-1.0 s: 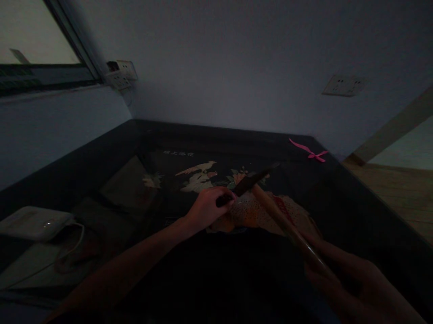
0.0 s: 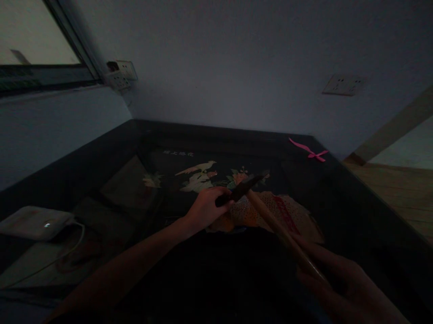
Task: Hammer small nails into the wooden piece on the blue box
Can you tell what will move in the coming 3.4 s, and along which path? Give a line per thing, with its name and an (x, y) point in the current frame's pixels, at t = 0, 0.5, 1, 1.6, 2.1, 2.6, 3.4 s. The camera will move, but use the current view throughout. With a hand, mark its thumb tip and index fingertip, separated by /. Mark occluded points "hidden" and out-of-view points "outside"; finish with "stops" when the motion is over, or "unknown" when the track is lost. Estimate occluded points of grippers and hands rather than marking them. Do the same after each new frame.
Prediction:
right hand: (299, 271)/(290, 238) (299, 270)/(289, 238) (299, 272)/(292, 239) (297, 271)/(288, 240) (301, 270)/(291, 239) (299, 273)/(289, 239) (288, 264)/(278, 230)

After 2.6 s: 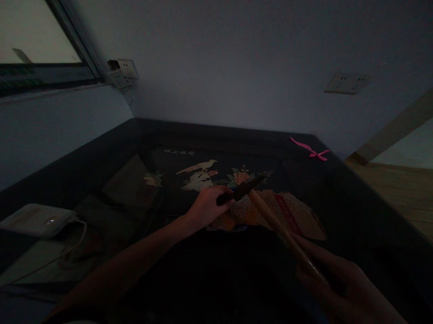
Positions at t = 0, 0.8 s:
left hand: (231, 201)/(235, 198) (225, 202)/(225, 197)
right hand: (299, 272)/(290, 237) (288, 262)/(278, 229)

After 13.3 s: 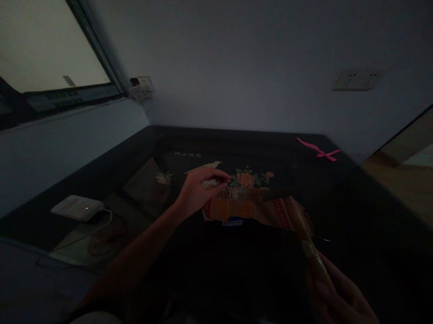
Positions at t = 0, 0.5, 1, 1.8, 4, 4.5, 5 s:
wooden-handled hammer: hidden hidden (301, 225) (277, 208) hidden (269, 212) (272, 211)
small metal nail: (229, 186) (238, 190) (240, 192) (237, 194) stops
left hand: (227, 185)/(228, 180) (237, 189)/(242, 187) (236, 191)/(241, 189) (236, 195)/(237, 194) stops

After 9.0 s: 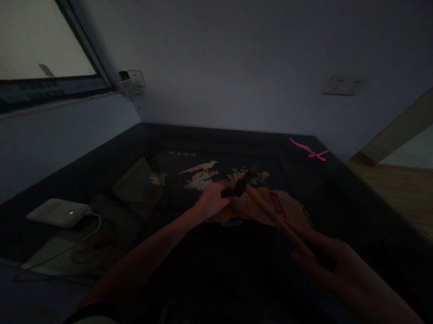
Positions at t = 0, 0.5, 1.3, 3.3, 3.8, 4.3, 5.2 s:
wooden-handled hammer: (271, 213) (275, 212) (264, 214) hidden hidden hidden (317, 234)
small metal nail: hidden (238, 198) (226, 194) (233, 195) (233, 195) (233, 195) hidden
small metal nail: hidden hidden hidden hidden (179, 209) (189, 192) (241, 190)
left hand: (235, 197)/(236, 196) (235, 197)/(236, 197) (221, 197)/(222, 193) (174, 216)/(175, 215) (173, 211)/(175, 211) (183, 193)/(180, 188) (240, 191)/(247, 189)
right hand: (293, 250)/(279, 222) (295, 250)/(283, 223) (280, 246)/(266, 214) unknown

